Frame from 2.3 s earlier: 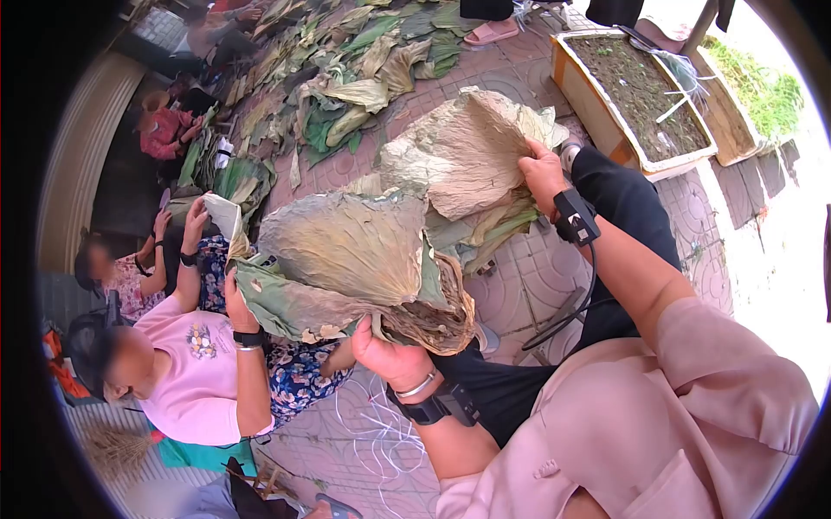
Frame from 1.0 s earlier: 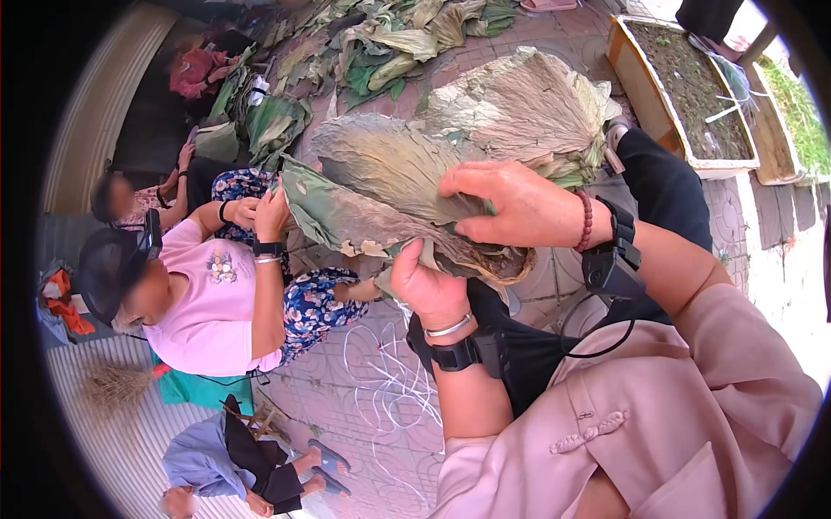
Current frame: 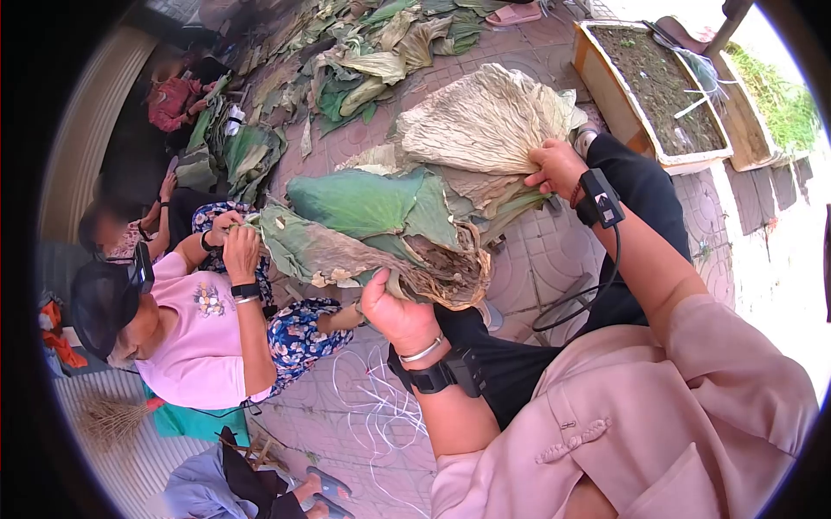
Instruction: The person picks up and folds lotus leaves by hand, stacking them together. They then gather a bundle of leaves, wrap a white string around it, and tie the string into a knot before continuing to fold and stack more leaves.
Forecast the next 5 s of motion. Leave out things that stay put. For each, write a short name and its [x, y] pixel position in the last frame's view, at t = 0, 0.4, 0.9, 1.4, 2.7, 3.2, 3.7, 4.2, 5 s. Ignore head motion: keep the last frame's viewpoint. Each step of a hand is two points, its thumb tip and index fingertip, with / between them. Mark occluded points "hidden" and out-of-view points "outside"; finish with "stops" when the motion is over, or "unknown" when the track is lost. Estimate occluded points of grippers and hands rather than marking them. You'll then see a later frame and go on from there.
bundle of lotus leaves: [370, 244] [374, 239] [374, 241] [374, 246] [362, 250] [365, 244] [349, 248] [342, 243] [364, 224]
beige wrinkled lotus leaf: [483, 123] [484, 115] [480, 116] [473, 122] [511, 98] hidden hidden hidden hidden
green lotus leaf with pale underside: [361, 202] [362, 197] [362, 200] [355, 202] [412, 138] [460, 139] [460, 139] [480, 136] [459, 136]
large green and cream lotus leaf: hidden hidden hidden hidden [370, 210] [373, 211] [355, 215] [347, 197] [368, 185]
left hand: [380, 268]/[374, 241] [380, 266]/[374, 238] [380, 268]/[373, 238] [377, 266]/[372, 237] [379, 263]/[379, 241] [374, 264]/[375, 242] [360, 285]/[359, 250] [367, 292]/[363, 252] [362, 254]/[377, 217]
right hand: [530, 155]/[530, 152] [531, 147]/[528, 150] [500, 161]/[499, 150] [473, 160]/[473, 158] [477, 128]/[468, 124] [518, 162]/[519, 157] [499, 143]/[503, 135] [538, 121]/[536, 124] [442, 240]/[428, 217]

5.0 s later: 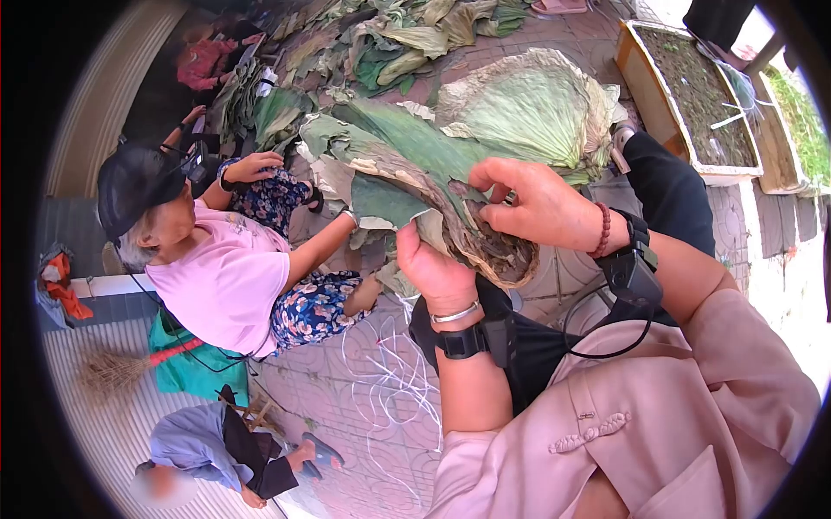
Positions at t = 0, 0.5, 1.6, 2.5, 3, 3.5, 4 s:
bundle of lotus leaves: [409, 184] [419, 178] [444, 185] [449, 176] [452, 171] [437, 187] [431, 185]
large green and cream lotus leaf: [422, 143] [424, 136] [529, 104] [529, 95] stops
brown withered lotus leaf: hidden hidden [466, 192] [470, 187] [473, 184] [468, 185] [464, 160]
left hand: [403, 215]/[423, 180] [411, 210]/[421, 171] [455, 216]/[454, 194] unknown
right hand: [491, 210]/[478, 184] [505, 163]/[494, 149] [618, 112]/[614, 107] [546, 111]/[548, 108] [565, 120]/[563, 107] [491, 160]/[487, 142] [486, 182]/[472, 164]

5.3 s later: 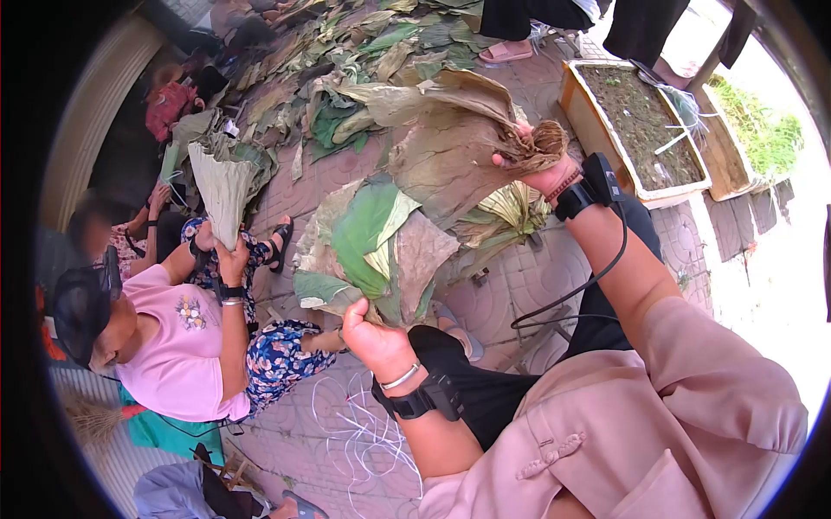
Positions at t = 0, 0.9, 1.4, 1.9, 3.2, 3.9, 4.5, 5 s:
bundle of lotus leaves: [374, 257] [373, 266] [370, 264] [370, 260] [368, 266] [374, 244] [360, 251] [357, 258]
brown withered lotus leaf: [454, 136] [473, 171] [477, 169] [479, 170] [465, 162] [434, 91] [415, 53] [396, 126]
bright green lotus leaf: [370, 236] [377, 243] [377, 241] [377, 237] [372, 248] [360, 227] [349, 227] [351, 233]
right hand: [525, 125]/[506, 118] [549, 191]/[537, 189] [560, 175]/[543, 178] [562, 169]/[555, 162] [541, 127]/[532, 122] outside outside [373, 71]/[375, 71]

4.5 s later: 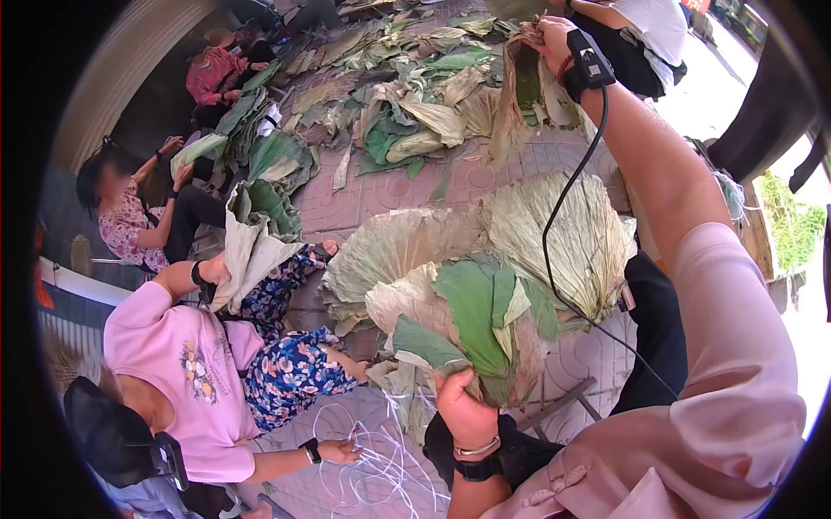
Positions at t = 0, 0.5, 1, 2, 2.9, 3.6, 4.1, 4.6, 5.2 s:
bundle of lotus leaves: [461, 322] [454, 328] [471, 342] [463, 349] [455, 344] [451, 351] [437, 362] [447, 347] [446, 357]
brown withered lotus leaf: [519, 97] [472, 164] stops
bright green lotus leaf: [478, 309] [475, 314] [487, 344] [522, 281] [576, 254] [572, 246] [603, 296] stops
yellowish and gray-green lotus leaf: hidden hidden hidden [480, 338] [461, 335] [456, 342] [469, 357] [491, 367] [595, 238]
left hand: [462, 373]/[458, 354] [467, 375]/[457, 347] [468, 374]/[450, 340] [472, 378]/[439, 344] [454, 386]/[425, 355] [450, 392]/[421, 361] [460, 391]/[426, 359] [473, 372]/[459, 345] [438, 383]/[429, 358]
right hand: [536, 21]/[532, 20] [489, 111]/[486, 109] [567, 341]/[556, 339] [576, 268]/[565, 264] [590, 285]/[595, 277] [532, 311]/[522, 303] [518, 388]/[507, 364] [503, 391]/[491, 358] [636, 268]/[615, 248]

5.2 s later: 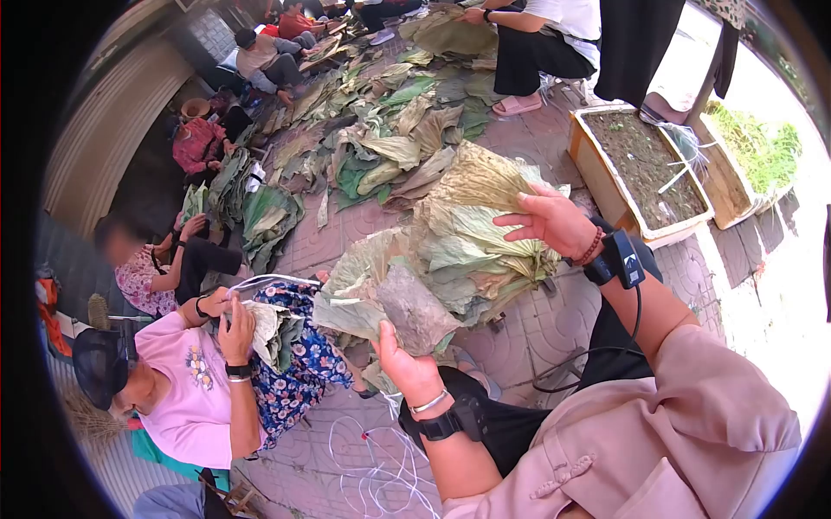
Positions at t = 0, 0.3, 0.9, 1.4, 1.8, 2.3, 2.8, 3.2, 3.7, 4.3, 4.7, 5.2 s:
yellowish and gray-green lotus leaf: [478, 184] [508, 147] [509, 190] [493, 200] [492, 210] [479, 208] stops
right hand: [521, 196]/[504, 189] [540, 206]/[525, 184] [537, 226]/[520, 206] [534, 229]/[531, 225] [535, 209]/[538, 206] [511, 194]/[513, 192] [499, 204]/[498, 194] [504, 193]/[504, 189] [502, 189]/[501, 181] [504, 191]/[504, 187] stops

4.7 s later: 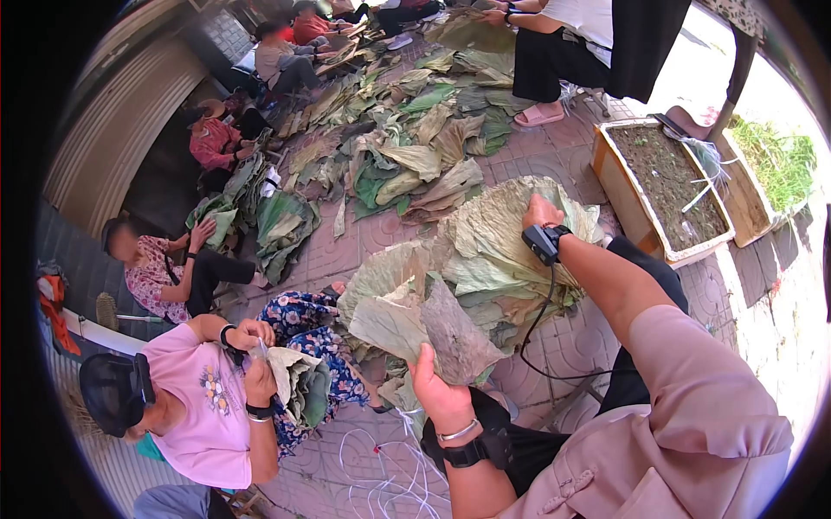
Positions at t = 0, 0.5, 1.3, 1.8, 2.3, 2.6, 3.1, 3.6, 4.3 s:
bundle of lotus leaves: [428, 328] [428, 328] [426, 330] [431, 325] [431, 325] [432, 323] [430, 333] [422, 337] [399, 322]
yellowish and gray-green lotus leaf: [504, 226] [503, 226] [502, 227] [504, 234] [503, 226] [504, 228] [514, 222] [520, 225] [534, 225]
left hand: [422, 346]/[421, 328] [422, 346]/[419, 330] [422, 346]/[419, 330] [427, 344]/[423, 327] [428, 342]/[424, 324] [424, 343]/[428, 327] [420, 346]/[423, 329] [419, 348]/[414, 333] [403, 350]/[422, 318]
right hand: [534, 211]/[532, 209] [531, 212]/[530, 210] [530, 213]/[525, 208] [517, 211]/[516, 210] [536, 199]/[532, 191] [541, 206]/[535, 189] [513, 266]/[510, 246] [504, 307]/[502, 302] [440, 351]/[441, 306]

